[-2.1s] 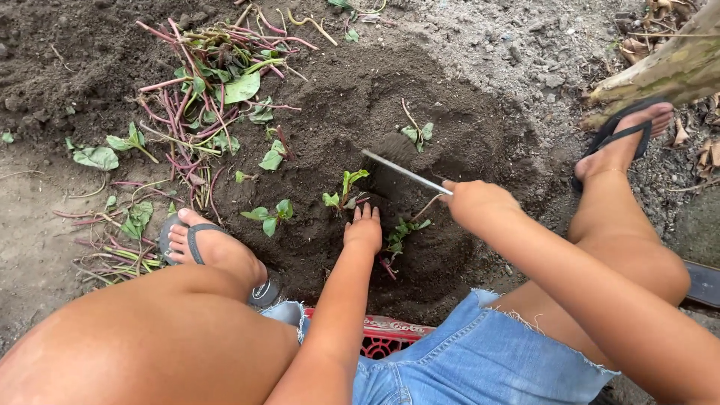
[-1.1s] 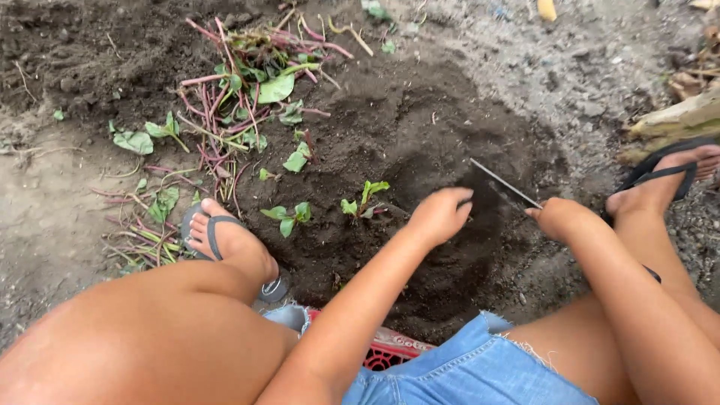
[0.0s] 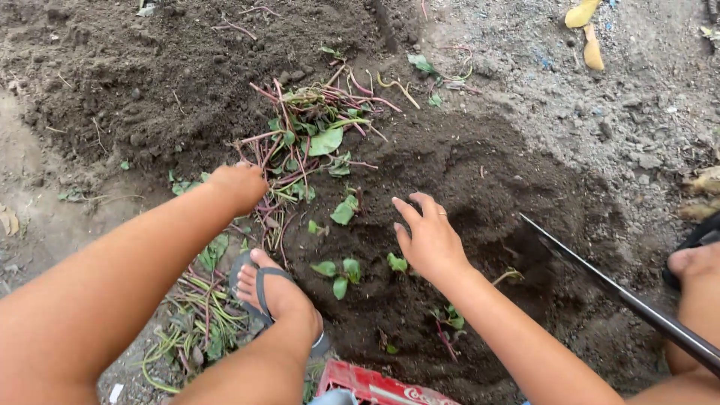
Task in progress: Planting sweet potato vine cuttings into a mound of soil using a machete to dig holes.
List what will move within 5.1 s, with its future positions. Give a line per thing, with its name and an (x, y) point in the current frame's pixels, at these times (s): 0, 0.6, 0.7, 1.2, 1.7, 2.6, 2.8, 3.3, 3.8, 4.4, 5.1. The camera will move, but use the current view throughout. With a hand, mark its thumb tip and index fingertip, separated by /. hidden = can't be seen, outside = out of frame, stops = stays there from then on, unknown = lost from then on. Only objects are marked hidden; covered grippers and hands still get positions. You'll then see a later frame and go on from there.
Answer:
bunch of bare purple stems with roots: hidden hidden hidden hidden (254, 195) (541, 273) (544, 271) (550, 231) (562, 241) (578, 245) (579, 247)
left hand: (250, 192)/(257, 195) (308, 172)/(306, 164) (309, 175)/(301, 170) (290, 202)/(284, 199) (240, 215)/(237, 214) (517, 301)/(510, 290) (529, 302)/(526, 275) (517, 243)/(517, 219) (536, 251)/(538, 225) (544, 250)/(547, 233) (540, 262)/(550, 252)
right hand: (403, 226)/(398, 201) (355, 186)/(350, 167) (357, 191)/(352, 174) (372, 215)/(366, 198) (416, 252)/(408, 231) (536, 310)/(519, 274) (555, 298)/(538, 264) (582, 275)/(567, 248) (580, 280)/(583, 239) (605, 281)/(613, 246) (636, 262)/(638, 237)

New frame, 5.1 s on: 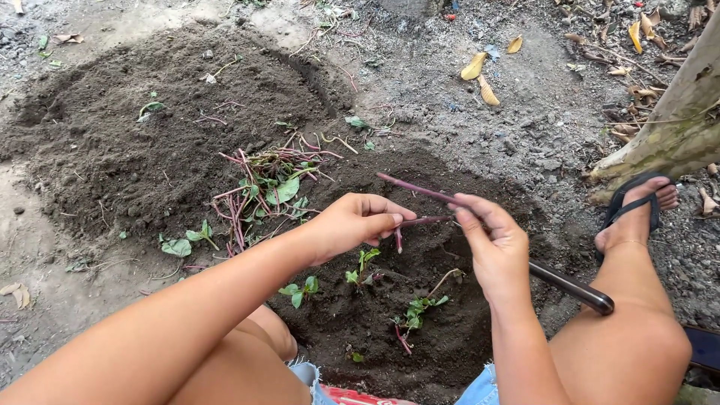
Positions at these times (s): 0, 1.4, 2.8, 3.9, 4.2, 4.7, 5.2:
bunch of bare purple stems with roots: (425, 207) (390, 195) (390, 196) (402, 227) (423, 233) (412, 248) (407, 253)
left hand: (399, 220)/(413, 216) (401, 202)/(400, 196) (402, 207)/(409, 186) (400, 234)/(410, 224) (420, 241)/(427, 235) (401, 258)/(401, 253) (396, 264)/(399, 260)
right hand: (462, 209)/(460, 193) (422, 229)/(419, 213) (428, 226)/(427, 210) (417, 233)/(415, 221) (423, 237)/(421, 227) (434, 241)/(432, 230) (417, 262)/(407, 246)

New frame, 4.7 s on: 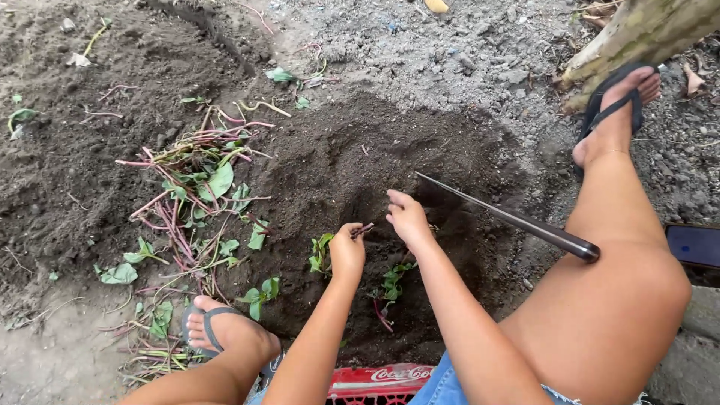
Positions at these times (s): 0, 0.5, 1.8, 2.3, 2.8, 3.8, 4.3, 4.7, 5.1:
machete with dark handle: (502, 213) (502, 213) (502, 213) (502, 213) (502, 213) (502, 213) (499, 213) (495, 212) (405, 224)
short green leafy cutting: hidden hidden hidden hidden (382, 195) (398, 211) (379, 178) (228, 186) (245, 209)
left hand: (359, 234)/(360, 227) (360, 235)/(363, 229) (347, 230)/(356, 205) (363, 242)/(361, 221) (360, 243)/(357, 211) (345, 209)/(347, 193) (374, 210)/(377, 203) (242, 211)/(251, 205) (258, 229)/(265, 222)
right hand: (392, 205)/(389, 191) (381, 229)/(367, 213) (364, 233)/(360, 225) (385, 203)/(371, 187) (383, 228)/(358, 218) (405, 214)/(406, 207) (475, 217)/(482, 180) (478, 213)/(482, 197) (400, 224)/(401, 210)

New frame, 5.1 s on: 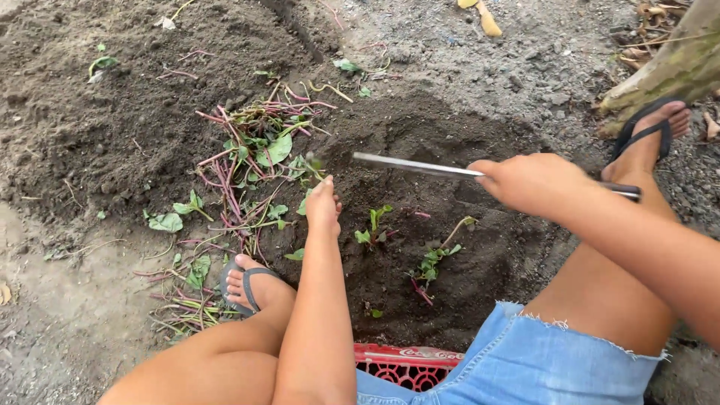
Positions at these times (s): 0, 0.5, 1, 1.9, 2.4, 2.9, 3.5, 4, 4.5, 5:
machete with dark handle: (495, 175) (440, 189) (434, 190) (439, 183) (528, 148) (516, 171) stops
short green leafy cutting: (312, 168) (299, 163) (295, 161) (298, 162) (298, 165) (312, 142) (264, 138) (253, 195) (243, 203) (194, 171)
left hand: (327, 185)/(330, 182) (313, 164)/(314, 159) (307, 159)/(309, 151) (315, 161)/(315, 157) (314, 167)/(314, 155) (332, 145)/(337, 132) (243, 162)/(241, 162) (244, 204)/(241, 205) (232, 212)/(231, 209) (182, 180)/(180, 173)
right hand: (485, 179)/(482, 172) (450, 194)/(433, 185) (432, 191)/(431, 192) (441, 186)/(445, 190) (524, 150)/(547, 152) (499, 170)/(513, 161) (428, 178)/(420, 151) (368, 186)/(357, 167) (367, 190)/(356, 173) (344, 208)/(330, 184)

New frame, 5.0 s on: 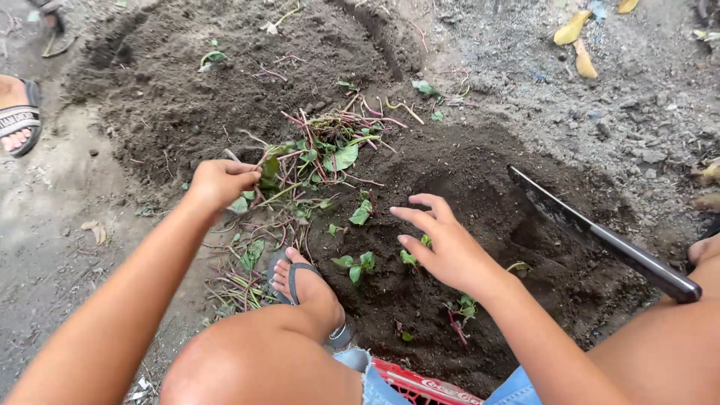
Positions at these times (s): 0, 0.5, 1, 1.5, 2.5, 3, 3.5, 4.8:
short green leafy cutting: (271, 169) (265, 166) (435, 241) (463, 209) (500, 254) (500, 211) (489, 205) (418, 229)
reddish stems with white flower bud: (244, 160) (237, 144) (396, 216) (448, 233) (489, 279) (490, 248) (490, 235) (492, 225)
thin trailing vine with wilted leaves: hidden (244, 251) (406, 316) stops
left hand: (262, 177)/(261, 170) (232, 161)/(229, 162) (396, 257)/(401, 237) (424, 218)/(429, 224) (482, 297)/(475, 295) (496, 268)/(478, 266) (494, 264)/(487, 257) (417, 224)/(402, 248)
right hand: (405, 237)/(395, 210) (390, 274)/(380, 246) (435, 225)/(418, 198) (508, 214)/(496, 195) (510, 273)/(517, 233) (542, 261)/(562, 241) (486, 284)/(485, 277) (491, 250)/(487, 246)

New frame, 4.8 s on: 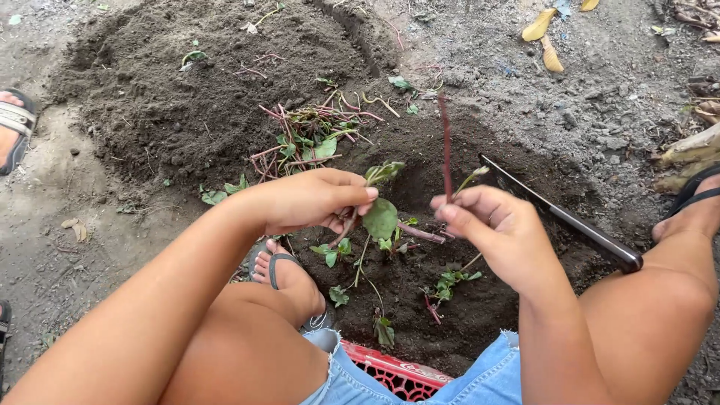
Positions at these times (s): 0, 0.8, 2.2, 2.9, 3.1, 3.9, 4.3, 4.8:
short green leafy cutting: (378, 197) (304, 136) hidden hidden hidden hidden hidden hidden
reddish stems with white flower bud: (447, 191) (435, 189) (407, 182) (404, 164) (405, 166) (409, 175) (430, 160) (399, 187)
left hand: (377, 192)/(364, 215) (299, 154)/(282, 150) (421, 205)/(426, 191) (424, 177)/(421, 169) (425, 177)/(424, 170) (428, 190)/(424, 168) (442, 164)/(439, 151) (406, 190)/(403, 185)
right hand: (446, 214)/(443, 212) (454, 219)/(455, 213) (424, 220)/(421, 217) (432, 207)/(434, 199) (431, 210)/(433, 201) (437, 208)/(432, 196) (448, 188)/(441, 173) (453, 166)/(454, 157)

